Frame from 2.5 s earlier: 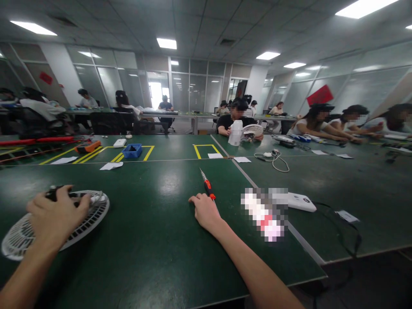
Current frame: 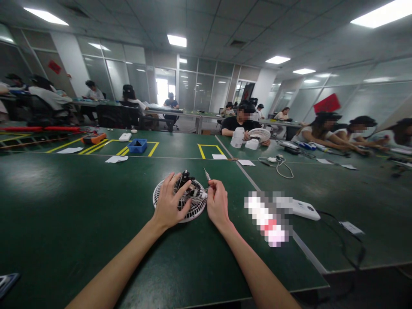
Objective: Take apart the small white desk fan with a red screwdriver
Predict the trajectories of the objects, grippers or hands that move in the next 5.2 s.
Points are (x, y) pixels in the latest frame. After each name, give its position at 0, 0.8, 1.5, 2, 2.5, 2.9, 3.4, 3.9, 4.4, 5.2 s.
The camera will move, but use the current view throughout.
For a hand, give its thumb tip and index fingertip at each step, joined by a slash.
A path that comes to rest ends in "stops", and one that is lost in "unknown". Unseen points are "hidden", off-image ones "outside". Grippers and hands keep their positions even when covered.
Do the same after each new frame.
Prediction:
red and black screwdriver: (220, 192) (220, 192) (220, 192) (217, 191) (216, 190) (217, 188) (221, 184) stops
left hand: (188, 199)/(192, 181) (191, 199)/(193, 197) (188, 197)/(190, 196) (188, 197)/(190, 195) (186, 197)/(190, 195) (187, 197)/(190, 197) (187, 197)/(189, 196) (185, 195)/(186, 187) stops
right hand: (211, 188)/(207, 184) (196, 198)/(193, 197) (212, 188)/(208, 187) (212, 191)/(214, 187) (212, 192)/(215, 185) (214, 181)/(220, 177) (221, 177)/(229, 173) (222, 177)/(231, 174) (223, 176)/(232, 175) (223, 175)/(231, 178)

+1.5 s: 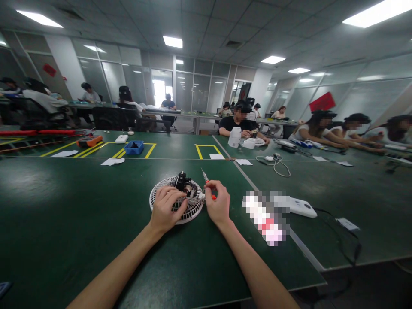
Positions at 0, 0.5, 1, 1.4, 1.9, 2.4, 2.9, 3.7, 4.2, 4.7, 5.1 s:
red and black screwdriver: (213, 196) (213, 191) (212, 190) (212, 189) (215, 184) (216, 184) (216, 184) stops
left hand: (185, 199)/(186, 196) (184, 199)/(186, 196) (183, 198)/(186, 196) (183, 198)/(186, 198) (183, 198)/(185, 197) (182, 196)/(182, 188) (181, 195)/(181, 189) (181, 195)/(182, 191) (181, 194)/(181, 191) (180, 195)/(182, 189) (178, 193)/(179, 188)
right hand: (208, 189)/(205, 187) (210, 192)/(212, 187) (209, 192)/(212, 185) (210, 182)/(216, 177) (217, 178)/(225, 173) (218, 177)/(227, 174) (219, 176)/(228, 175) (219, 175)/(228, 178) (220, 175)/(228, 178) (219, 176)/(230, 174) (219, 179)/(228, 175)

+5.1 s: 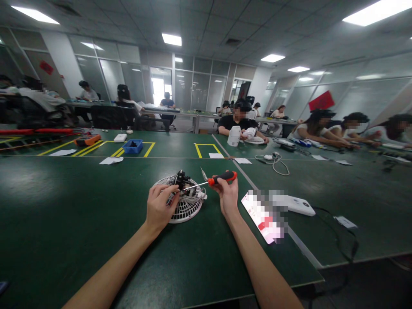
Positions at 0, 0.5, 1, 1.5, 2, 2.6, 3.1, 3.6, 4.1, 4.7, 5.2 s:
small white desk fan (grille with motor): (177, 198) (176, 198) (173, 203) stops
red and black screwdriver: (212, 181) (222, 182) (220, 183) (219, 183) (215, 185) (217, 184) (213, 185) (211, 184) (217, 184) stops
left hand: (177, 192)/(178, 186) (182, 192)/(172, 173) (179, 189)/(169, 176) (177, 189)/(168, 176) (177, 189)/(168, 177) (177, 190)/(169, 176) (180, 193)/(183, 190) (177, 192)/(181, 187) (184, 193)/(175, 171) (180, 190)/(177, 173) (179, 190)/(176, 174)
right hand: (218, 178)/(227, 174) (228, 174)/(237, 179) (226, 176)/(236, 180) (224, 176)/(233, 181) (219, 177)/(229, 183) (222, 177)/(229, 183) (217, 177)/(225, 182) (214, 176)/(218, 181) (221, 175)/(226, 180) stops

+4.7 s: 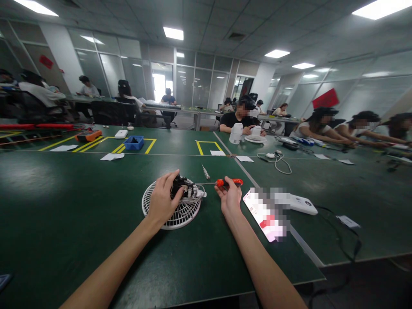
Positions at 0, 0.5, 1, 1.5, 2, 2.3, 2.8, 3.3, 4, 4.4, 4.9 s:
left hand: (182, 187)/(179, 170) (182, 187)/(179, 171) (181, 186)/(177, 172) (181, 186)/(175, 174) stops
right hand: (224, 175)/(230, 180) (224, 175)/(230, 180) (222, 172)/(225, 182) (224, 183)/(226, 183) (223, 177)/(224, 182) (222, 180)/(224, 180) (222, 181)/(224, 181) (221, 181)/(223, 183) (218, 180)/(220, 180) (218, 178)/(220, 182) (216, 175)/(218, 183)

